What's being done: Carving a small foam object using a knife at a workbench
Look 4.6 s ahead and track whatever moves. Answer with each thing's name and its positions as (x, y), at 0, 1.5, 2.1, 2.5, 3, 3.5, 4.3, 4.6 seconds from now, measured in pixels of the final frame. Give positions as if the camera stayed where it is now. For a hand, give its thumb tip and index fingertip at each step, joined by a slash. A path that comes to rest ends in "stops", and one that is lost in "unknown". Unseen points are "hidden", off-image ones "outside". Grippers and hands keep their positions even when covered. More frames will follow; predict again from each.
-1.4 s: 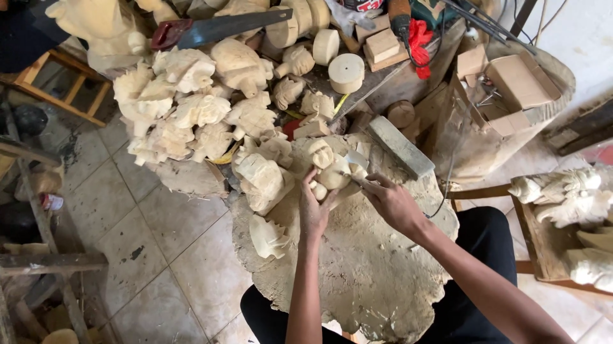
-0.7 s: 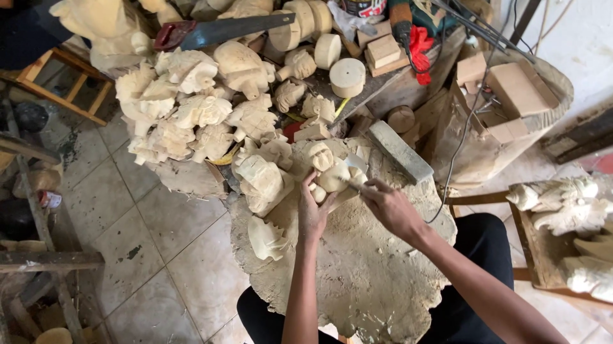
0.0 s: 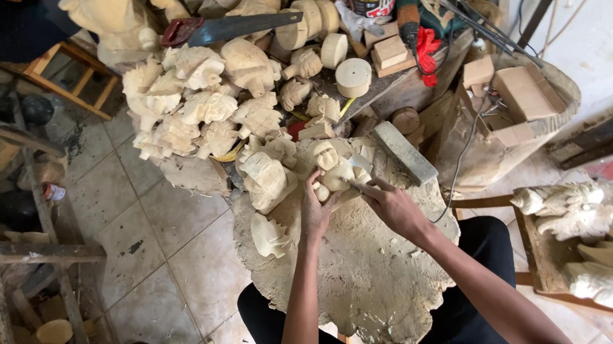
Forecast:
corded rotary carving tool: (368, 190) (359, 178) (358, 174) (358, 175) (361, 179) (364, 180) (364, 177) (366, 185)
left hand: (341, 192)/(318, 171) (342, 193)/(319, 169) (344, 196)/(323, 172) (344, 196)/(321, 172) (340, 194)/(319, 170) (349, 196)/(316, 173) (351, 196)/(320, 173) (354, 196)/(318, 178)
right hand: (363, 199)/(358, 194) (355, 188)/(350, 187) (358, 180)/(353, 182) (356, 179)/(349, 183) (362, 181)/(355, 183) (368, 186)/(358, 186) (373, 185)/(361, 180) (370, 196)/(359, 189)

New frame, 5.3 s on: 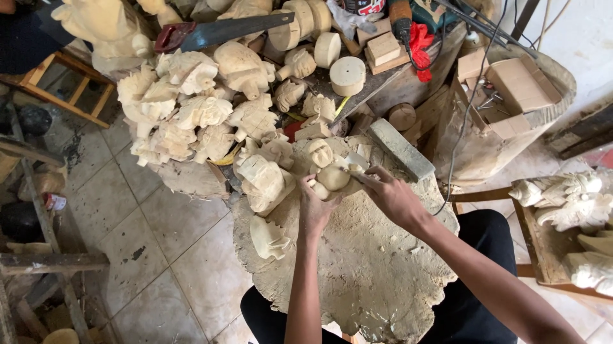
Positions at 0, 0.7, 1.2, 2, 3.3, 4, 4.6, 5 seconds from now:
left hand: (347, 195)/(314, 177) (343, 191)/(319, 178) (336, 190)/(313, 166) (336, 193)/(317, 162) (335, 198)/(312, 150) (334, 196)/(313, 150) (339, 195)/(319, 164) (337, 196)/(316, 165)
right hand: (366, 190)/(359, 183) (359, 193)/(355, 188) (354, 191)/(346, 186) (356, 193)/(350, 188) (352, 185)/(349, 184) (357, 185)/(355, 183) (358, 192)/(350, 187) (364, 192)/(358, 188)

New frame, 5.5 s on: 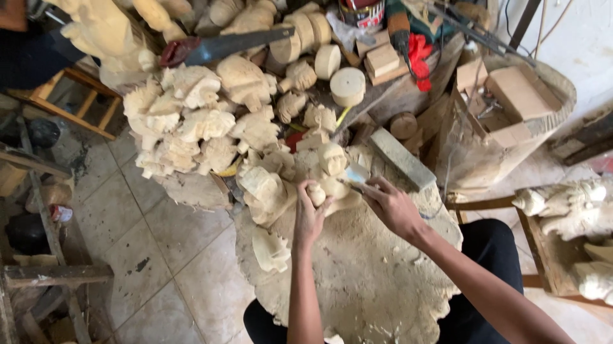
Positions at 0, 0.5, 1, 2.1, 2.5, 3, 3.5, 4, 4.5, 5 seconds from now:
corded rotary carving tool: (367, 190) (370, 192) (367, 194) (373, 192) (375, 188) (375, 184) (377, 181) (376, 181) (367, 187) (364, 189)
left hand: (333, 197)/(314, 184) (338, 205)/(313, 194) (346, 201)/(318, 168) (354, 200)/(319, 169) (351, 204)/(322, 170) (348, 210)/(321, 167) (347, 212)/(324, 168) (346, 215)/(324, 169) (350, 212)/(314, 177) (356, 205)/(313, 177)

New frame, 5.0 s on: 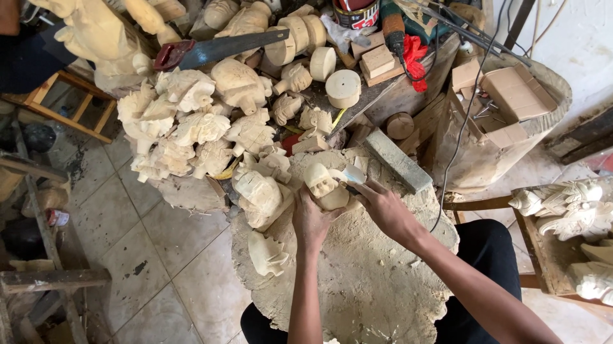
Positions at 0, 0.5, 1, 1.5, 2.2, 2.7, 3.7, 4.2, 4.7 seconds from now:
right hand: (357, 199)/(351, 187) (356, 198)/(352, 187) (353, 198)/(348, 188) (354, 198)/(347, 188) (350, 196)/(343, 186) (348, 197)/(343, 186) (351, 208)/(343, 198) (353, 205)/(347, 200) (355, 204)/(350, 198)

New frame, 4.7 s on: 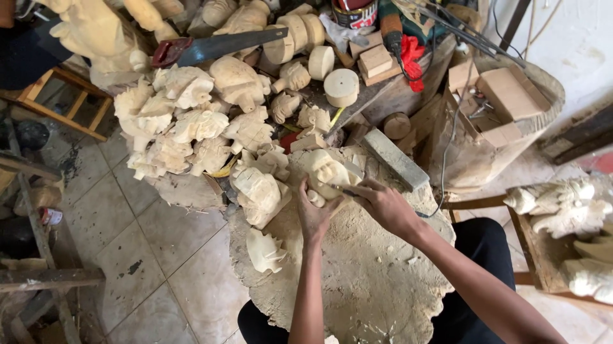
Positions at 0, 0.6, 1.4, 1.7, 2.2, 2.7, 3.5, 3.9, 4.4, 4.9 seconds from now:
small pale carved figurine: (325, 176) (329, 173) (335, 171) (336, 171) (335, 171) (336, 171) (344, 169) (348, 168) (348, 170) (338, 173)
left hand: (347, 199)/(308, 177) (345, 197)/(308, 172) (350, 197)/(316, 173) (350, 198)/(317, 174) (349, 196)/(317, 174) (348, 199)/(318, 174) (351, 197)/(319, 172) (355, 196)/(318, 165) (352, 196)/(318, 167) (349, 200)/(310, 171)

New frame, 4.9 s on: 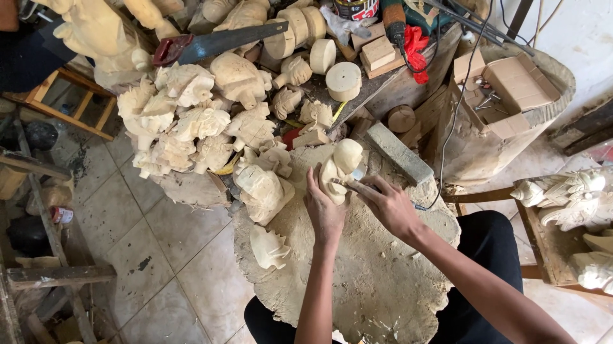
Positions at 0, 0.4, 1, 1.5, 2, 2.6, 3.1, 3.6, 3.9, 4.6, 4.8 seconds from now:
small pale carved figurine: (339, 170) (335, 170) (327, 175) (330, 177) (330, 178) (330, 179) (331, 177) (331, 174) (330, 173) (331, 180) (330, 181)
left hand: (352, 197)/(311, 169) (349, 199)/(307, 172) (341, 197)/(301, 173) (344, 203)/(308, 175) (342, 202)/(309, 171) (345, 203)/(310, 173) (343, 197)/(312, 173) (321, 185)/(308, 170) (317, 185)/(307, 172) (315, 193)/(300, 171) (322, 188)/(312, 171)

